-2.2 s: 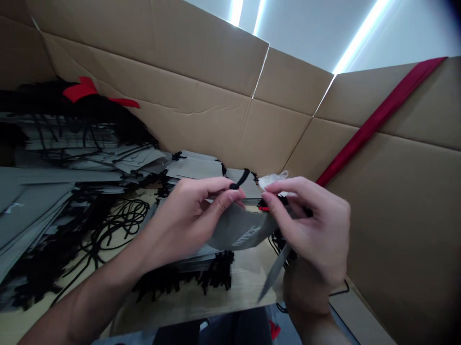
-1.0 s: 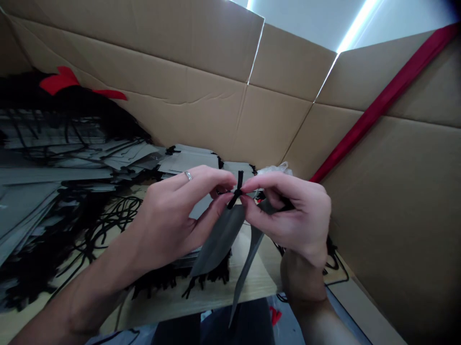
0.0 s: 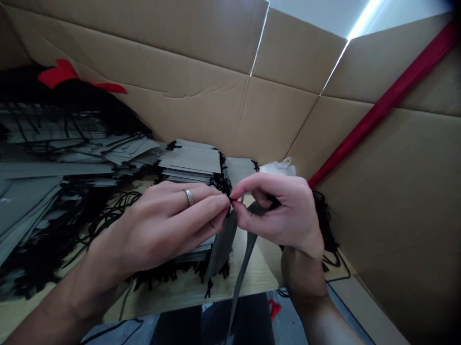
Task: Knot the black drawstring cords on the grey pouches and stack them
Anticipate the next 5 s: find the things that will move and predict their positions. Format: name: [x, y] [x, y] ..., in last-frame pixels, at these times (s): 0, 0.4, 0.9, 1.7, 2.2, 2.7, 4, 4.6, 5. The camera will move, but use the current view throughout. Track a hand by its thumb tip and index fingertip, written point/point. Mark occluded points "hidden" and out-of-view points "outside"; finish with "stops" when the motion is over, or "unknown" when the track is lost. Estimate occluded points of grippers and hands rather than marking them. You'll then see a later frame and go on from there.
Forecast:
grey INTEX pouch with black drawstring: [222, 244] [220, 252] [220, 240] [213, 250] [213, 246] [216, 250] [204, 269] [220, 253] [224, 246]
second grey INTEX drawstring pouch: [243, 268] [246, 270] [250, 257] [237, 259] [236, 261] [242, 265] [239, 284] [246, 281] [236, 257]
left hand: [223, 213]/[224, 217] [221, 209]/[221, 209] [220, 206]/[226, 211] [211, 207]/[213, 218] [205, 207]/[208, 224] [218, 217]/[220, 231] [213, 226]/[221, 236] [221, 216]/[230, 217] [224, 217]/[228, 219]
right hand: [239, 203]/[234, 201] [234, 207]/[231, 203] [236, 198]/[233, 193] [233, 202]/[225, 198] [232, 202]/[223, 199] [235, 206]/[228, 203] [234, 220]/[229, 214] [240, 203]/[236, 198] [241, 201]/[237, 201]

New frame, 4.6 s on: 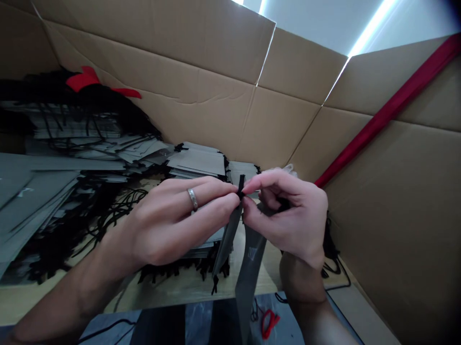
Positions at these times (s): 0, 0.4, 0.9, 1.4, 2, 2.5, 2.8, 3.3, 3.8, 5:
grey INTEX pouch with black drawstring: [227, 241] [231, 236] [235, 243] [227, 256] [243, 246] [225, 250] [225, 247] [232, 228] [233, 224] [231, 246]
second grey INTEX drawstring pouch: [250, 268] [241, 248] [248, 255] [253, 270] [257, 258] [262, 266] [256, 254] [272, 263] [267, 253] [258, 263]
left hand: [229, 209]/[238, 210] [232, 211]/[236, 211] [234, 206]/[238, 203] [236, 206]/[239, 208] [226, 211]/[236, 211] [237, 208]/[235, 210] [249, 208]/[257, 199] [247, 205]/[252, 207] [245, 201]/[249, 207] [250, 214]/[269, 223]
right hand: [245, 200]/[242, 194] [246, 198]/[243, 197] [249, 198]/[249, 193] [248, 203]/[253, 199] [249, 198]/[245, 198] [251, 204]/[254, 202] [254, 197]/[258, 195] [246, 194]/[259, 196] [248, 195]/[257, 188] [245, 225]/[258, 211]

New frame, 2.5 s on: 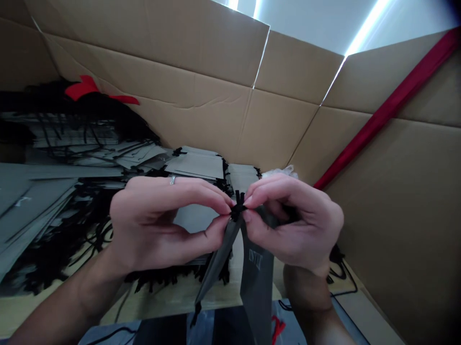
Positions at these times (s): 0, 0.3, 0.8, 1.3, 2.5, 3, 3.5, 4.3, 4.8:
grey INTEX pouch with black drawstring: [218, 261] [219, 257] [227, 235] [228, 231] [226, 256] [217, 268] [216, 264] [214, 273] [211, 276]
second grey INTEX drawstring pouch: [257, 278] [252, 264] [269, 273] [263, 263] [254, 274] [264, 279] [239, 274] [247, 269] [244, 269]
left hand: [232, 214]/[229, 218] [245, 214]/[252, 205] [243, 211]/[248, 213] [240, 206]/[245, 213] [246, 221]/[266, 230] [247, 225]/[254, 245] [245, 218]/[247, 217] [241, 207]/[239, 207] [237, 213]/[234, 224]
right hand: [247, 210]/[248, 208] [250, 202]/[252, 201] [241, 199]/[255, 201] [243, 201]/[253, 193] [240, 233]/[254, 217] [237, 247]/[251, 224] [229, 234]/[244, 219] [227, 218]/[242, 211] [230, 208]/[235, 221]

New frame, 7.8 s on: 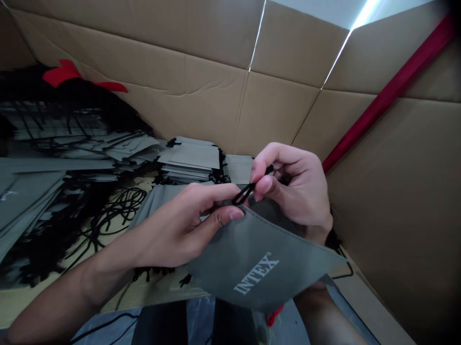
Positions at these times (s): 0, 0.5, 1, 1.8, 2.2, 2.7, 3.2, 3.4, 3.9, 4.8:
grey INTEX pouch with black drawstring: [252, 259] [230, 267] [218, 263] [202, 275] [207, 277] [194, 281] [196, 277] [197, 276] [203, 252] [214, 245]
second grey INTEX drawstring pouch: [285, 225] [300, 251] [292, 268] [286, 264] [253, 234] [257, 244] [255, 244] [257, 244] [278, 246] [278, 241]
left hand: [242, 210]/[226, 227] [243, 209]/[233, 230] [235, 230]/[214, 254] [237, 186]/[236, 202] [231, 177]/[229, 199] [233, 181]/[235, 197] [231, 188]/[235, 201] [229, 188]/[232, 201] [232, 190]/[228, 207] [231, 194]/[224, 218]
right hand: [250, 191]/[254, 182] [230, 226]/[243, 199] [252, 237]/[249, 212] [260, 190]/[273, 179] [247, 189]/[253, 167] [251, 187]/[270, 174] [245, 198]/[271, 179] [249, 191]/[272, 180] [231, 215]/[230, 181] [224, 211]/[237, 197]

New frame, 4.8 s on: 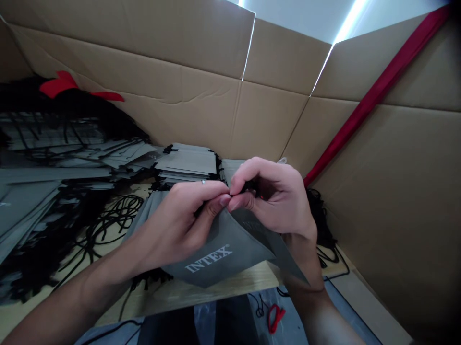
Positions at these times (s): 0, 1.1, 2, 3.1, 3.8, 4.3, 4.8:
grey INTEX pouch with black drawstring: [212, 247] [170, 266] [233, 258] [230, 274] [247, 245] [247, 248] [242, 260]
second grey INTEX drawstring pouch: [272, 240] [250, 248] [278, 226] [275, 238] [294, 253] [291, 254] [258, 206]
right hand: [221, 214]/[233, 200] [218, 207]/[231, 200] [229, 196]/[254, 183] [238, 188]/[238, 193] [239, 202]/[238, 202] [236, 207]/[232, 205] [238, 204]/[232, 207]

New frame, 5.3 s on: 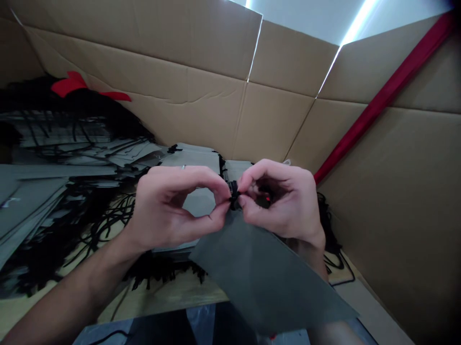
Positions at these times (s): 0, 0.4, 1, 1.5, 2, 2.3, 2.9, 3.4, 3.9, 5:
grey INTEX pouch with black drawstring: [263, 270] [256, 262] [220, 278] [233, 261] [225, 264] [233, 249] [238, 263] [207, 294] [208, 285] [235, 254]
second grey INTEX drawstring pouch: [292, 243] [277, 240] [269, 249] [273, 255] [275, 259] [285, 269] [286, 257] [277, 240] [279, 250] [279, 239]
left hand: [225, 205]/[229, 206] [226, 205]/[232, 206] [242, 206]/[230, 224] [237, 209]/[243, 219] [237, 215]/[229, 232] [232, 212]/[236, 220] [242, 208]/[240, 217] [229, 208]/[230, 218] [234, 208]/[237, 213] [233, 198]/[232, 207]
right hand: [242, 200]/[242, 197] [242, 201]/[242, 202] [240, 209]/[244, 187] [227, 220]/[241, 206] [234, 221]/[249, 204] [225, 239]/[239, 199] [221, 227]/[244, 209] [279, 190]/[280, 175] [232, 209]/[234, 185] [233, 196]/[246, 193]

